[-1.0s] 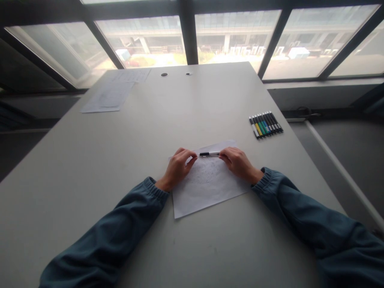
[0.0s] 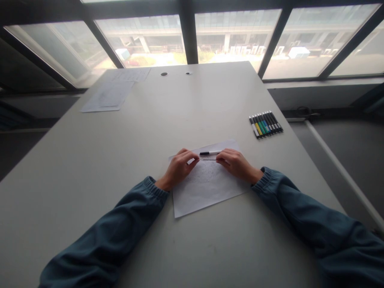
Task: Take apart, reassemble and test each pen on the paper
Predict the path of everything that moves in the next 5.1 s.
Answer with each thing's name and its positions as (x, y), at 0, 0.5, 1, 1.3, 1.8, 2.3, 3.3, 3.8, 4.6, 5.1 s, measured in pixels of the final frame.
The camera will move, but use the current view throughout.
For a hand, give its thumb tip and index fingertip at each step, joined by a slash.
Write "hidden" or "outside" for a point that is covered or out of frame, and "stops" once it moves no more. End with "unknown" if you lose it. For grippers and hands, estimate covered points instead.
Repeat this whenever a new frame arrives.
left hand: (199, 160)/(199, 161) (201, 165)/(202, 162) (201, 168)/(204, 159) (189, 157)/(187, 161) (192, 161)/(186, 166) (199, 165)/(196, 166) (201, 165)/(198, 162) (203, 167)/(201, 164) (204, 169)/(204, 166) (203, 168)/(203, 168)

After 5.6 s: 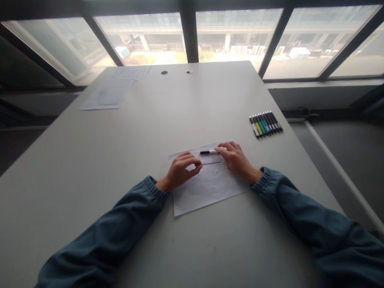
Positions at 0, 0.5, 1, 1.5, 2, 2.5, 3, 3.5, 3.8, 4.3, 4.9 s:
white pen with black grip: (214, 151) (217, 155) (222, 148) (226, 145) (227, 144) (226, 145) (218, 155) (215, 157) (215, 157) (214, 160) (214, 160)
thin pen refill: (209, 163) (209, 162) (202, 152) (200, 149) (200, 149) (201, 150) (200, 156) hidden hidden hidden hidden
left hand: (202, 166)/(201, 166) (201, 165)/(201, 166) (194, 158)/(192, 159) (191, 155)/(190, 157) (192, 156)/(191, 157) (192, 155)/(192, 155) (197, 159)/(197, 158) (199, 161)/(199, 156) (199, 162)/(198, 159) (201, 164)/(198, 161) (201, 165)/(200, 161)
right hand: (223, 154)/(213, 150) (219, 157)/(218, 155) (224, 149)/(222, 150) (228, 146)/(225, 147) (229, 144)/(227, 146) (228, 146)/(225, 147) (220, 155)/(218, 156) (218, 158)/(217, 160) (218, 159)/(217, 161) stops

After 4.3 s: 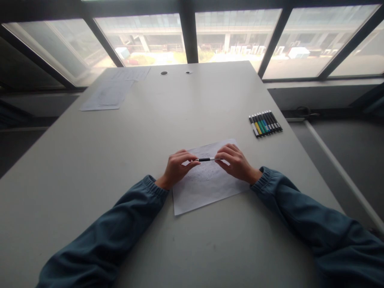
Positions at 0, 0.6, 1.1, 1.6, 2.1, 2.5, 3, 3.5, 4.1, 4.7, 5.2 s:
left hand: (201, 164)/(198, 161) (201, 165)/(200, 161) (201, 165)/(200, 161) (202, 166)/(200, 162) (202, 165)/(201, 162) (203, 166)/(201, 163) (200, 164)/(199, 155) (198, 160)/(195, 164) (202, 164)/(199, 156) (202, 165)/(199, 163) (199, 162)/(195, 169)
right hand: (217, 160)/(216, 162) (216, 161)/(216, 162) (214, 165)/(213, 160) stops

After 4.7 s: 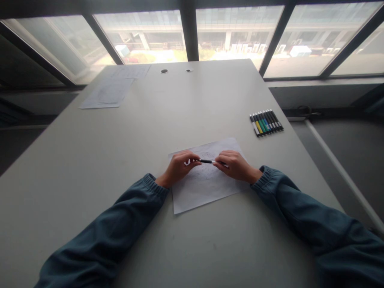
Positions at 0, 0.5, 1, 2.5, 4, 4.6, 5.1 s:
white pen with black grip: (213, 162) (213, 163) (213, 161) (212, 152) (220, 147) (246, 145) (248, 147)
sheet of paper with scribbles: (207, 175) (207, 175) (207, 175) (207, 175) (207, 175) (209, 173) (217, 182)
left hand: (202, 163)/(199, 161) (199, 160)/(195, 168) (202, 162)/(200, 161) (200, 152)/(199, 150) (205, 159)/(203, 160) (205, 161)/(207, 154) (211, 177)/(217, 158)
right hand: (214, 164)/(217, 166) (214, 165)/(217, 167) (214, 163)/(216, 165) (212, 153)/(218, 155) (233, 136)/(225, 141) (264, 121)/(260, 138) (252, 126)/(250, 129)

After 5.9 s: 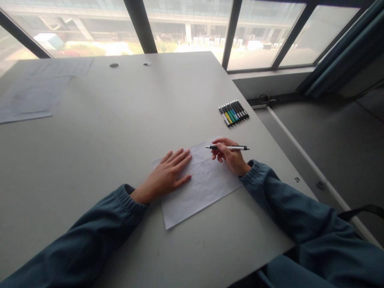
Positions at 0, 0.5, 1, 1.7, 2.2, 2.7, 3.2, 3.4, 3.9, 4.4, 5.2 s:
white pen with black grip: (229, 148) (222, 157) (222, 159) (221, 160) (217, 157) (205, 156) (196, 148) (196, 148) (196, 148) (194, 152) (250, 105)
right hand: (216, 143)/(214, 144) (208, 158)/(213, 161) (209, 158)/(213, 161) (208, 159)/(213, 162) (205, 159)/(205, 156) (200, 159)/(195, 158) (215, 136)/(204, 143) (214, 138)/(204, 143) (217, 135)/(205, 143) (205, 154)/(202, 152) (252, 111)/(251, 111)

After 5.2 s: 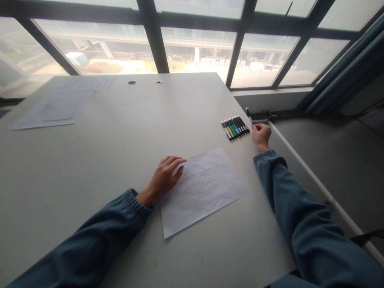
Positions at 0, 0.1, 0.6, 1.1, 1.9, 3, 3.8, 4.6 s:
left hand: (183, 167)/(187, 163) (182, 167)/(187, 162) (183, 169)/(188, 167) (184, 169)/(188, 164) (185, 171)/(183, 154) stops
right hand: (253, 126)/(252, 126) (253, 126)/(252, 126) (251, 126)/(251, 127) (259, 122)/(255, 125) (204, 173)/(197, 158) (224, 129)/(239, 114) (224, 131)/(237, 113) (228, 133)/(232, 121)

